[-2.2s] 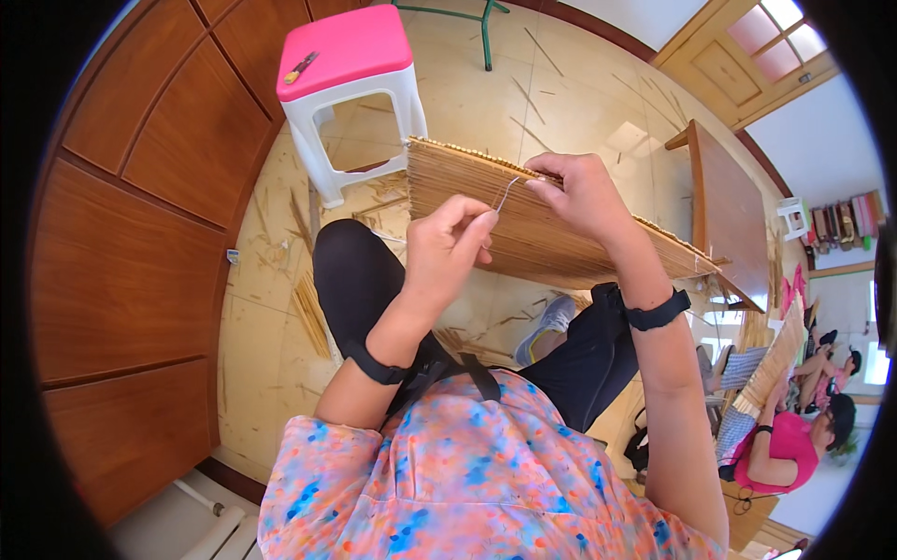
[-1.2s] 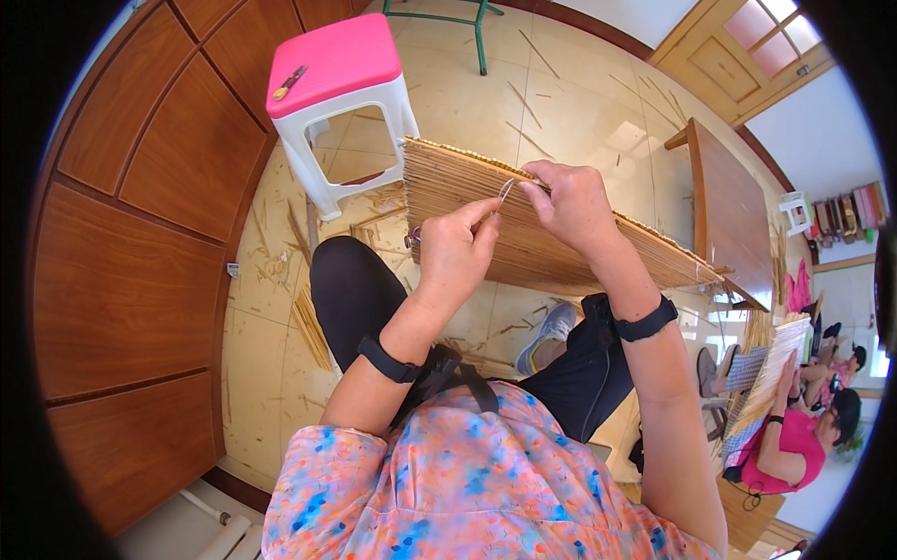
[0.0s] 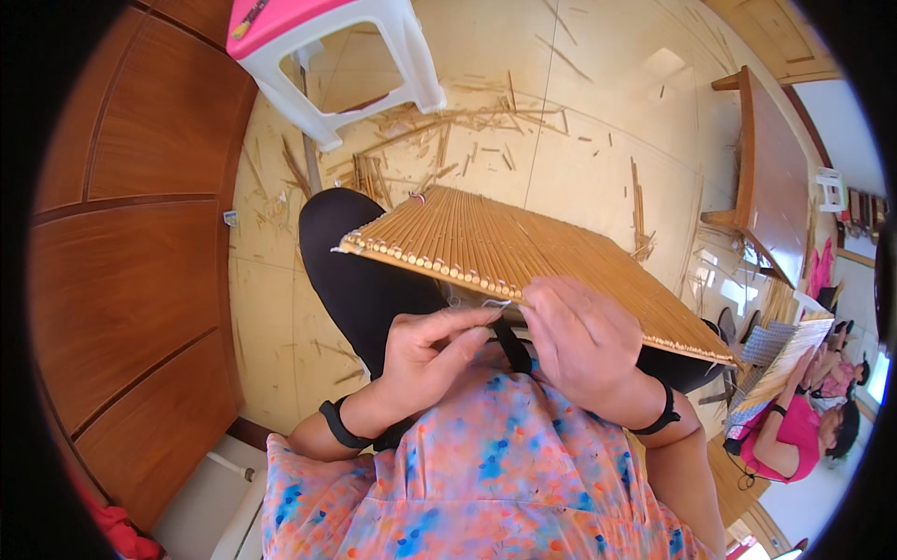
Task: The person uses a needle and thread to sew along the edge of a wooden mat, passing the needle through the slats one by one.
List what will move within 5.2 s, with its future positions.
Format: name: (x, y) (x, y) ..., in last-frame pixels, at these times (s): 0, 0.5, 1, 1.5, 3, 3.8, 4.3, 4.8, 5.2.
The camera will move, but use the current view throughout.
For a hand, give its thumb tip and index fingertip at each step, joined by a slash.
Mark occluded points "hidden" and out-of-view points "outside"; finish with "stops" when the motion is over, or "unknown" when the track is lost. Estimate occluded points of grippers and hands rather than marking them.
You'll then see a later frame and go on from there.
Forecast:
wooden slat mat: (526, 252) (501, 249) (499, 253) (495, 254) (513, 263) (616, 319) (629, 300) (645, 297) (648, 305)
needle with white thread: (500, 308) (491, 331) (482, 354) (477, 359) (508, 304) (598, 389) (621, 360) (627, 295) (542, 27)
left hand: (481, 330)/(491, 310) (476, 358)/(488, 336) (467, 364)/(490, 331) (459, 376)/(484, 341) (471, 341)/(470, 332) (592, 384)/(590, 382) (615, 365)/(611, 364) (624, 301)/(624, 310) outside
right hand: (537, 316)/(536, 288) (526, 345)/(527, 323) (522, 350)/(524, 328) (518, 354)/(518, 331) (537, 335)/(530, 305) (608, 407)/(612, 393) (623, 401)/(629, 381) (639, 397)/(641, 378) (641, 384)/(641, 367)

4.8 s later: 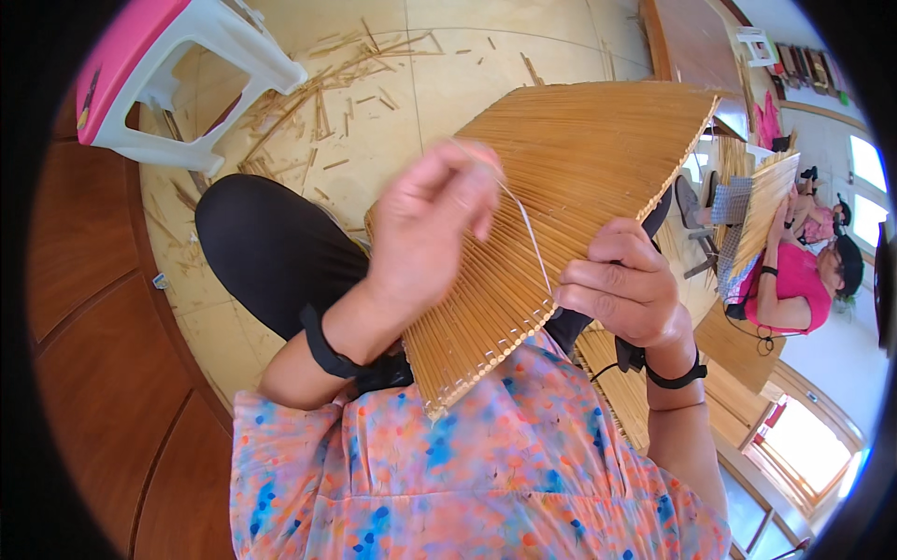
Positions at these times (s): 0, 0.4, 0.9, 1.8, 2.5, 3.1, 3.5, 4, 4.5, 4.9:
wooden slat mat: (540, 179) (546, 188) (551, 199) (579, 196) (543, 187) (544, 187) (561, 167) (548, 140) (536, 107) (516, 125)
needle with white thread: (502, 185) outside hidden (289, 85) (543, 211) (543, 207) (528, 207) (481, 220) (481, 217) (457, 213)
right hand: (579, 303)/(570, 279) (577, 286)/(567, 265) (572, 301)/(554, 287) (587, 326)/(584, 312) (608, 292)/(597, 293) (590, 264)/(574, 259) (636, 234)/(619, 220) (642, 223)/(627, 210) (659, 197)/(644, 188) (627, 179)/(615, 175)

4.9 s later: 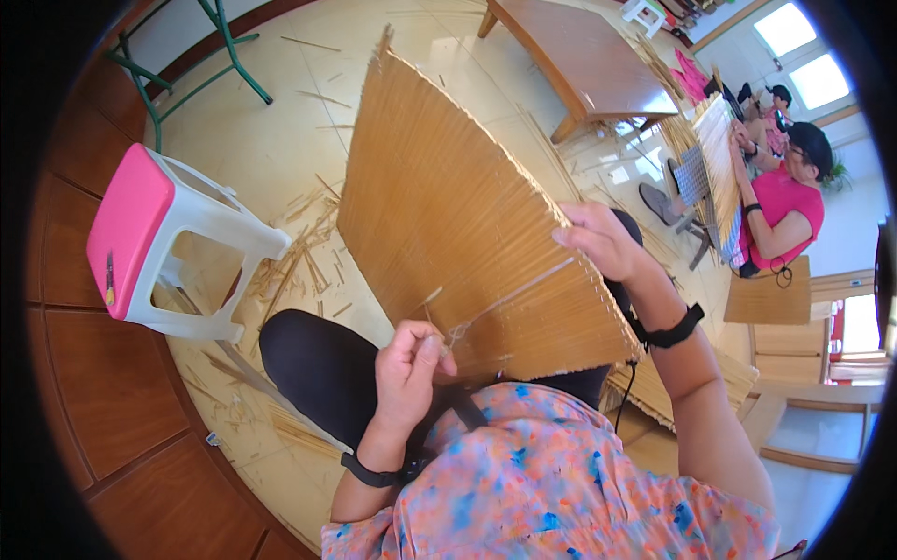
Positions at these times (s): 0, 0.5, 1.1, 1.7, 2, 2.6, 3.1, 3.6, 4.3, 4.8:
wooden slat mat: (451, 235) (461, 233) (466, 247) (436, 245) (427, 237) (425, 242) (428, 242) (427, 235) (428, 237) (406, 275)
needle with white thread: (435, 325) (330, 315) (399, 341) (453, 309) (483, 278) (509, 295) (527, 304) (533, 303) (529, 312) (484, 348)
left hand: (433, 336)/(437, 343) (341, 329)/(353, 331) (390, 334)/(397, 333) (444, 316)/(447, 308) (480, 309)/(484, 297) (490, 317)/(500, 304) (501, 326)/(511, 309) (511, 324)/(518, 309) (506, 331)/(513, 316) (458, 374)/(469, 357)
right hand: (556, 233)/(549, 233) (551, 220)/(539, 218) (550, 222)/(539, 221) (542, 266)/(527, 258) (547, 275)/(546, 270) (561, 302)/(569, 291) (561, 306)/(558, 288) (562, 309)/(559, 283) (558, 317)/(557, 292) (522, 356)/(521, 329)

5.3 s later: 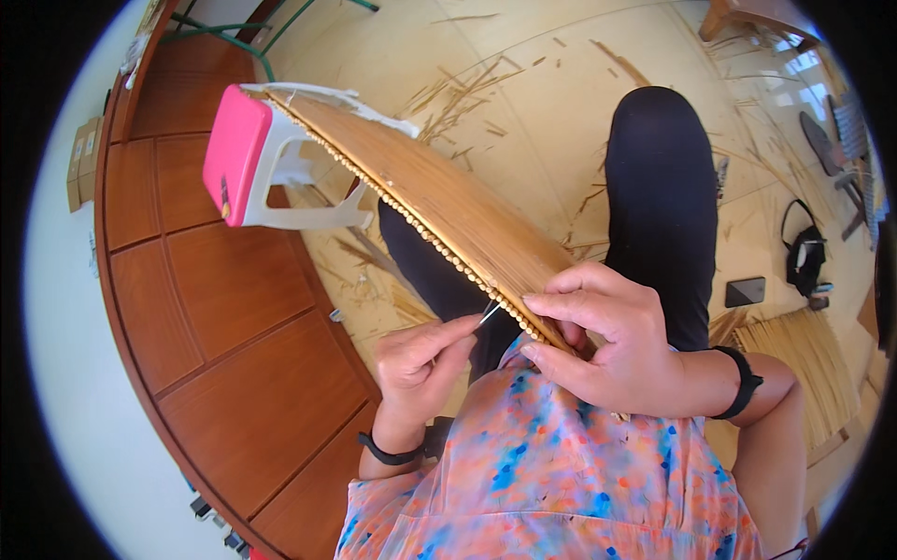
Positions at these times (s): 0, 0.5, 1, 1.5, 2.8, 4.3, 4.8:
wooden slat mat: (448, 210) (444, 207) (443, 208) (440, 202) (372, 174) (457, 229) (455, 208)
needle with white thread: (489, 314) (472, 324) (467, 327) (502, 294) hidden hidden hidden
left hand: (465, 337)/(475, 319) (448, 340)/(460, 321) (449, 337)/(458, 319) (465, 320)/(464, 319) (503, 232)/(484, 225) unknown
right hand: (533, 348)/(530, 301) (532, 361)/(520, 306) (525, 356)/(515, 302) (526, 356)/(510, 298) (551, 314)/(542, 275) (583, 282)/(557, 236) (620, 252)/(591, 219)

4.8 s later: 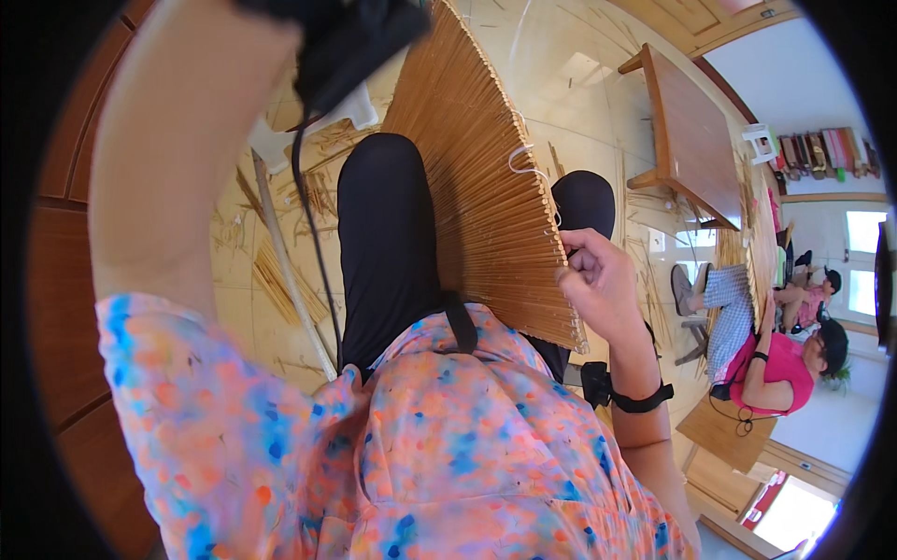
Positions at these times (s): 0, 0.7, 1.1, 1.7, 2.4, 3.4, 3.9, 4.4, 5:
wooden slat mat: (476, 175) (502, 242) (494, 204) (490, 160) (496, 147) (481, 147) (489, 169) stops
needle with white thread: hidden hidden (662, 187) (637, 185) (635, 182) (589, 279) (508, 287) (488, 297) (506, 321)
right hand: (570, 266)/(558, 237) (588, 214)/(577, 218) (598, 215)/(591, 227) (590, 221)/(587, 229) (634, 246)/(641, 240) (585, 258)/(596, 238) (608, 257)/(626, 232) (635, 247)/(663, 230) (623, 228)/(639, 207)

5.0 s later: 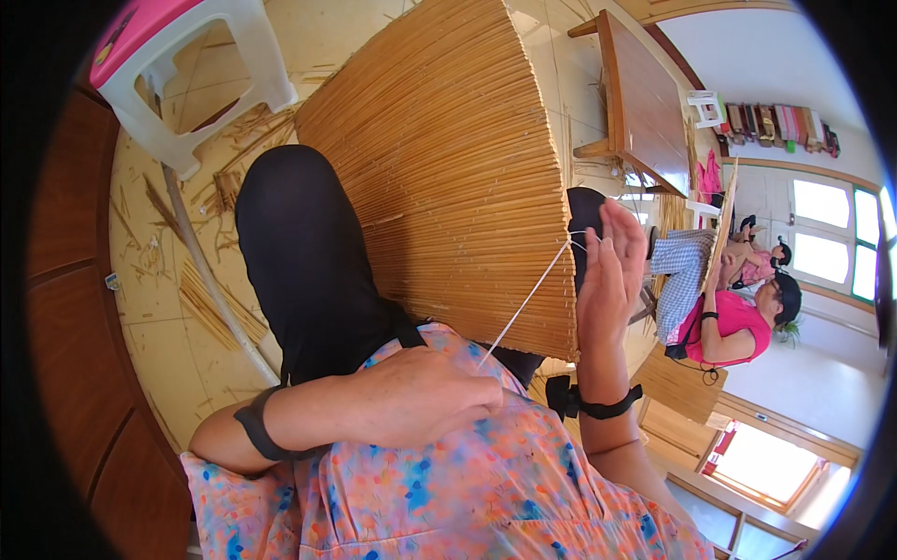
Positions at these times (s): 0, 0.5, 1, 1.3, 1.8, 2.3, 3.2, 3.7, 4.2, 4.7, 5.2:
wooden slat mat: (442, 168) (443, 171) (489, 181) (495, 166) (495, 132) (520, 162) (554, 183) (538, 167) (520, 157) (536, 160) (544, 162)
needle with white thread: (484, 361) (486, 370) (493, 374) (516, 403) (448, 346) (329, 246) (360, 190) (315, 190) (265, 177) (285, 173) (357, 218)
left hand: (477, 422)/(483, 409) (488, 428)/(488, 422) (486, 436)/(495, 424) (515, 451)/(530, 438) (419, 400)/(426, 391) (337, 275)/(353, 282) (369, 230)/(391, 232) (316, 215)/(337, 213) (267, 202)/(289, 203) (290, 198)/(312, 195) (377, 213)/(396, 216)
right hand: (608, 236)/(624, 209) (525, 187)/(520, 208) (562, 178)/(555, 185) (566, 158)/(551, 167) (539, 143)/(522, 151) (570, 235)/(535, 207) (594, 276)/(580, 227) (597, 288)/(561, 227) (560, 321)/(544, 246) (577, 319)/(544, 263) (584, 251)/(572, 230)

